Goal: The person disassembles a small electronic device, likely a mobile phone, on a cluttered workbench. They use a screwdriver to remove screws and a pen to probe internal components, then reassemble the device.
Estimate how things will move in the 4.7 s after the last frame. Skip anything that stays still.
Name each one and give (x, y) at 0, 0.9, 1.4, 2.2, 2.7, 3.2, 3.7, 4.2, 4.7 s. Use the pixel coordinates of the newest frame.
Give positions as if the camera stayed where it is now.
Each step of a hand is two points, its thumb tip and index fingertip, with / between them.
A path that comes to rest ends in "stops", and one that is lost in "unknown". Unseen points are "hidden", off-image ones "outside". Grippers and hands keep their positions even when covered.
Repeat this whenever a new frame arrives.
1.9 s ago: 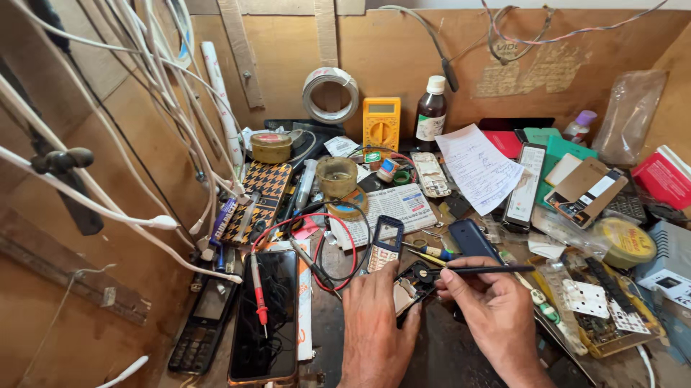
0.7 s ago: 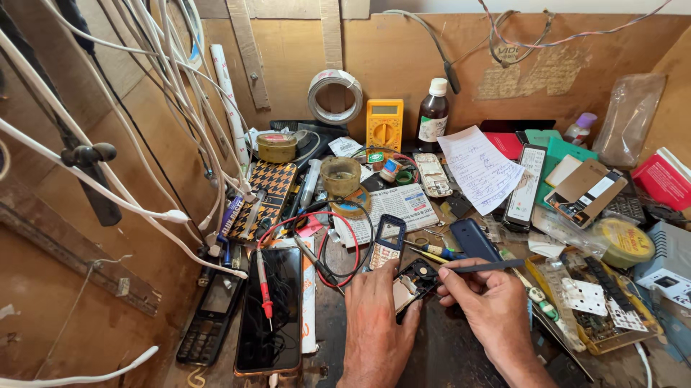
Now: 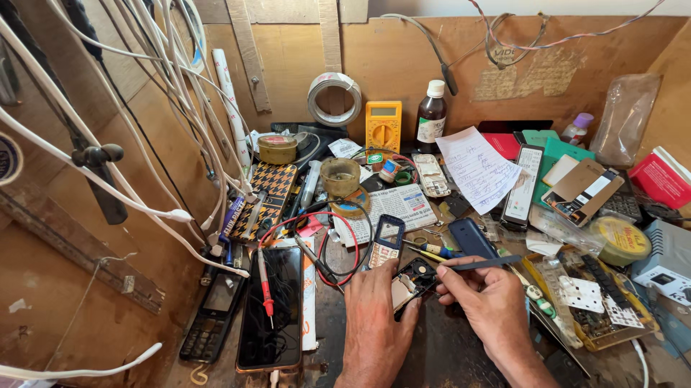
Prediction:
black tweezers: (476, 265) (467, 289) (460, 318) (464, 306) (459, 303) (456, 308) stops
right hand: (444, 272)/(442, 269) (444, 289)/(445, 275) (437, 310)/(434, 289) (438, 298)/(438, 277) (436, 294)/(432, 274) (437, 299)/(431, 279) stops

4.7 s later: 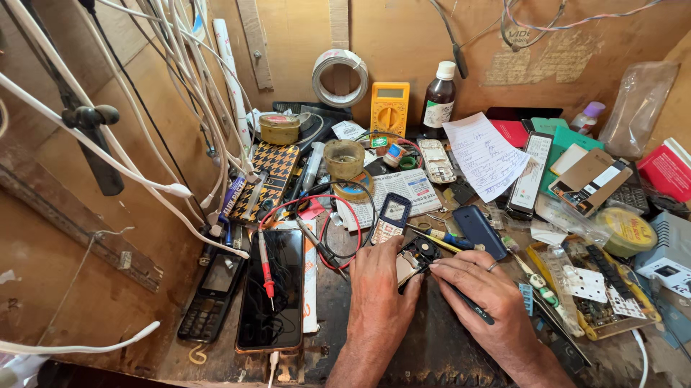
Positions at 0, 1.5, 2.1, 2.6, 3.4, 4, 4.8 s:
black tweezers: (461, 296) (475, 268) (474, 261) (477, 264) (465, 275) (469, 272) (476, 275)
right hand: (441, 286)/(436, 265) (445, 266)/(447, 252) (444, 259)/(445, 249) (446, 261)/(446, 248) (437, 271)/(441, 254) (439, 267)/(440, 255) (445, 268)/(449, 256)

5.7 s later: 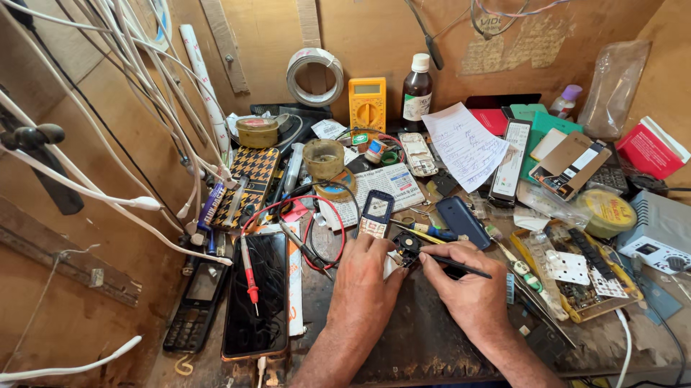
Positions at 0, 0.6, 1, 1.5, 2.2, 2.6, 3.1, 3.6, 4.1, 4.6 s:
black tweezers: (452, 264) (456, 265) (447, 277) (446, 281) stops
left hand: (401, 272)/(390, 249) (398, 270)/(382, 238) (397, 278)/(382, 238) (398, 277)/(382, 240) (399, 279)/(381, 240) (399, 279)/(381, 240) (399, 279)/(381, 241) (400, 282)/(385, 236) (400, 281)/(385, 234) (403, 283)/(397, 229)
right hand: (426, 258)/(427, 249) (427, 258)/(430, 248) (423, 272)/(422, 256) (423, 276)/(420, 257) (422, 274)/(417, 255) (423, 274)/(418, 257) stops

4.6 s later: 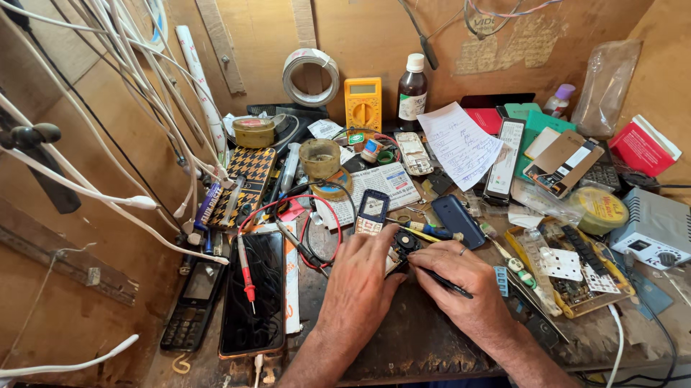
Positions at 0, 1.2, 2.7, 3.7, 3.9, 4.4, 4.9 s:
black tweezers: (441, 280) (466, 270) (448, 266) stops
left hand: (399, 280)/(392, 226) (402, 272)/(402, 231) (394, 275)/(377, 229) stops
right hand: (419, 275)/(415, 259) (434, 265)/(436, 249) (422, 260)/(421, 250) stops

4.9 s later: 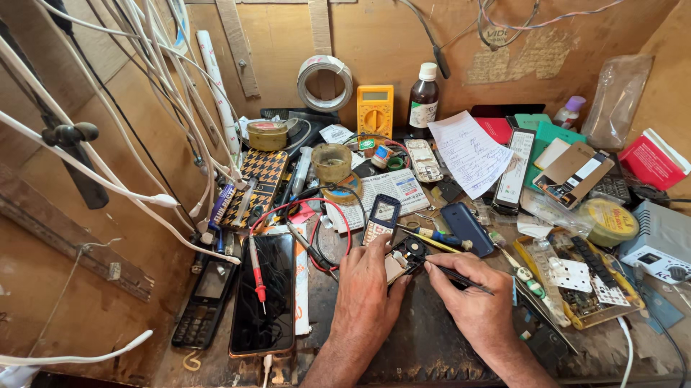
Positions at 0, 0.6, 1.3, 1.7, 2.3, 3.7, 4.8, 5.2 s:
black tweezers: (457, 278) (459, 274) (468, 259) (464, 258) (461, 259) (457, 249) stops
opened black phone body: (402, 259) (403, 258) (401, 253) (401, 251) (402, 250) (401, 241) stops
left hand: (404, 282)/(387, 236) (404, 282)/(387, 236) (407, 274)/(383, 227) (406, 274)/(381, 227) (407, 275)/(384, 229) (406, 262)/(384, 217) stops
right hand: (434, 269)/(433, 257) (433, 268)/(432, 254) (444, 253)/(442, 250) (441, 252)/(440, 248) (440, 252)/(438, 247) (438, 241)/(435, 238) stops

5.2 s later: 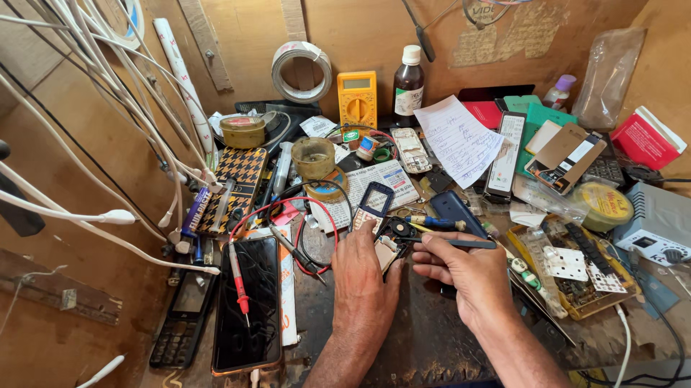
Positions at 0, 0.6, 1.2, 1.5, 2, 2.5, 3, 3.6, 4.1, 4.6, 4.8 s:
black tweezers: (450, 244) (450, 244) (455, 247) (454, 247) (452, 246) (451, 247) (451, 246) (489, 237) (481, 251) (489, 260) (489, 260)
left hand: (397, 264)/(371, 219) (395, 264)/(371, 219) (397, 267)/(374, 223) (397, 267)/(374, 223) (396, 267)/(374, 223) (396, 267)/(381, 225) (399, 260)/(391, 228) (388, 263)/(389, 234) stops
right hand: (430, 237)/(425, 237) (430, 237)/(424, 234) (432, 240)/(427, 240) (431, 239)/(426, 239) (430, 240)/(425, 239) (429, 241)/(425, 238) (427, 241)/(424, 238) (466, 233)/(470, 225) (462, 250)/(479, 211) (412, 241)/(410, 220) (412, 245)/(407, 222)

